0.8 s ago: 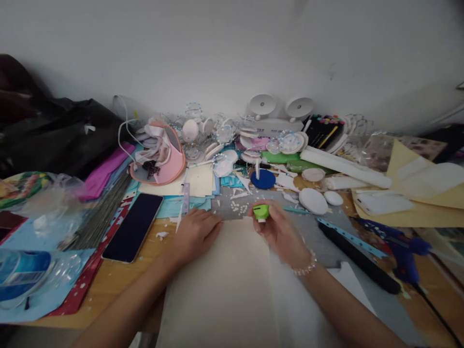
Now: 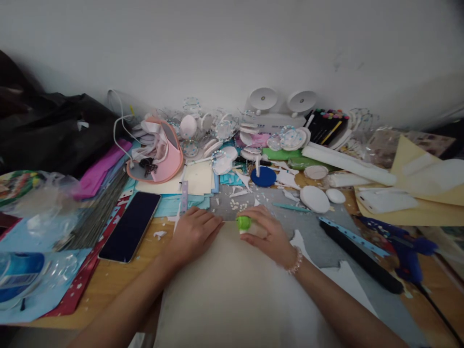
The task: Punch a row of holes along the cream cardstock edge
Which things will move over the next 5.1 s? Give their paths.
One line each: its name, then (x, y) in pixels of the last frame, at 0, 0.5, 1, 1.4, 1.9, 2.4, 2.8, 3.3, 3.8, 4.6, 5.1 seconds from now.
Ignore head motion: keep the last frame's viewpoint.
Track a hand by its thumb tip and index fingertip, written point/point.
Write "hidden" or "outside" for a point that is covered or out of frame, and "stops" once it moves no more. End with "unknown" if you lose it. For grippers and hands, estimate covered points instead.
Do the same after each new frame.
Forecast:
left hand: (221, 226)/(223, 224) (221, 226)/(222, 225) (224, 228)/(224, 227) (224, 227)/(223, 226) (223, 227)/(222, 227) (222, 227)/(223, 227) (223, 228)/(222, 227) (220, 227)/(222, 228) (224, 230)/(225, 232) (223, 232)/(222, 236) (222, 230)/(221, 231)

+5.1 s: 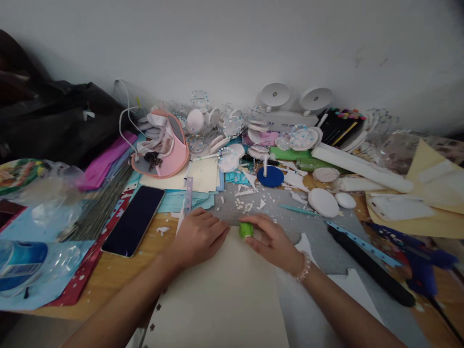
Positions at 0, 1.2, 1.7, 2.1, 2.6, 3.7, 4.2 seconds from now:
cream cardstock sheet: (219, 287) (220, 287) (220, 288) (219, 288) (220, 288) (223, 303) (223, 303)
left hand: (227, 228)/(226, 230) (223, 232)/(229, 227) (227, 234)/(232, 230) (226, 228)/(229, 229) (227, 230)/(231, 230) (254, 248)/(241, 229) (252, 248)/(242, 232)
right hand: (246, 239)/(241, 222) (248, 245)/(245, 223) (246, 246)/(242, 223) (245, 243)/(240, 224) (243, 246)/(240, 226) (245, 242)/(250, 237) (248, 242)/(247, 236)

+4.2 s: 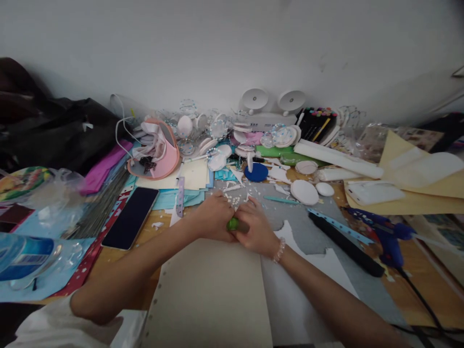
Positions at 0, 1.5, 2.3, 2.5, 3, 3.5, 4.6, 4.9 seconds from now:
small green craft punch: (233, 224) (235, 222) (235, 224) (235, 223) (235, 216) (234, 219) (251, 196) (247, 199)
left hand: (237, 235)/(228, 222) (211, 221)/(213, 223) (236, 234)/(229, 222) (236, 233)/(229, 223) (219, 219)/(229, 215) (217, 219)/(226, 222) (222, 217)/(229, 216) (223, 221)/(223, 226)
right hand: (234, 230)/(233, 225) (230, 231)/(233, 221) (236, 228)/(236, 226) (236, 228)/(234, 223) (230, 224)/(232, 216) (232, 228)/(229, 216) (253, 198)/(245, 194) (251, 200)/(240, 194)

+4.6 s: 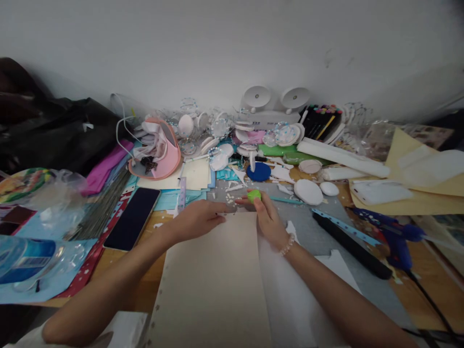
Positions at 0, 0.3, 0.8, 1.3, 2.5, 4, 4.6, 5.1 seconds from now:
small green craft punch: (254, 196) (250, 199) (250, 203) (271, 204) (227, 220) stops
cream cardstock sheet: (211, 279) (212, 280) (215, 279) (217, 273) (215, 268) stops
teal tweezers: (286, 200) (286, 200) (286, 200) (286, 200) (286, 200) (287, 184) (262, 220) (257, 224)
left hand: (224, 218)/(232, 217) (225, 222)/(225, 227) (230, 222)/(227, 225) (230, 222)/(227, 226) (230, 233)/(225, 213) (229, 225)/(225, 209) (231, 226)/(228, 209) (232, 228)/(225, 206)
right hand: (256, 198)/(248, 195) (254, 200)/(243, 195) (242, 210)/(244, 196) (287, 200)/(249, 199) (232, 234)/(233, 220) (287, 187)/(286, 183) (253, 220)/(254, 219) (248, 225)/(247, 222)

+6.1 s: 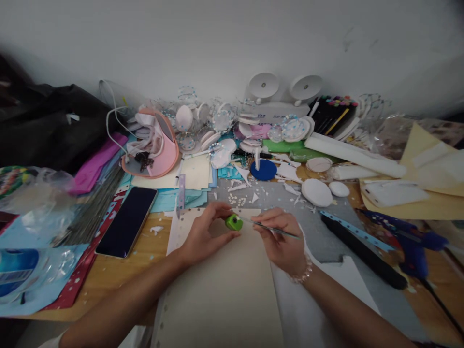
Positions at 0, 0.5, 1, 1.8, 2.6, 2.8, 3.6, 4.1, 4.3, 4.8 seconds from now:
small green craft punch: (233, 222) (234, 222) (233, 223) (234, 223) (233, 223) (234, 224) (233, 224) (229, 221) (229, 220) (256, 204)
teal tweezers: (271, 228) (268, 201) (269, 200) (277, 196) (277, 193) (276, 191) (294, 191) (284, 199) stops
left hand: (238, 234)/(230, 210) (236, 235)/(230, 210) (236, 234)/(229, 210) (237, 235)/(230, 212) (237, 235)/(232, 215) (237, 236)/(232, 216) (236, 235)/(234, 217) (226, 222)/(230, 215) stops
right hand: (259, 226)/(264, 229) (261, 202)/(263, 200) (263, 201)/(266, 201) (266, 200)/(269, 196) (258, 201)/(272, 191) (257, 198)/(272, 188) (276, 184)/(275, 187) (294, 204)/(290, 198) (256, 223)/(251, 206) (250, 215)/(260, 195)

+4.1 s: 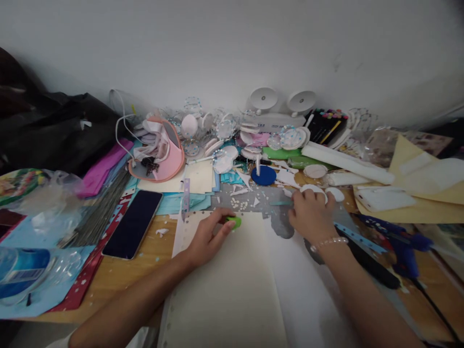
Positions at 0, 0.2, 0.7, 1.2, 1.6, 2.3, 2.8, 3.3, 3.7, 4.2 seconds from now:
small green craft punch: (234, 222) (234, 222) (260, 206) (264, 211) (258, 222) (262, 216) (250, 227) stops
left hand: (232, 223)/(235, 217) (230, 220)/(232, 219) (231, 223)/(234, 212) (233, 226)/(238, 225) (231, 224)/(234, 223) (240, 231)/(237, 235) (239, 230)/(237, 232) (240, 231)/(241, 232) (239, 230)/(241, 230) (237, 227)/(240, 229)
right hand: (294, 207)/(290, 202) (259, 224)/(255, 208) (254, 217)/(263, 198) (261, 223)/(266, 201) (255, 236)/(259, 212) (259, 228)/(261, 206) (251, 239)/(245, 216) (253, 239)/(245, 214) (251, 239)/(243, 216) (248, 239)/(244, 219)

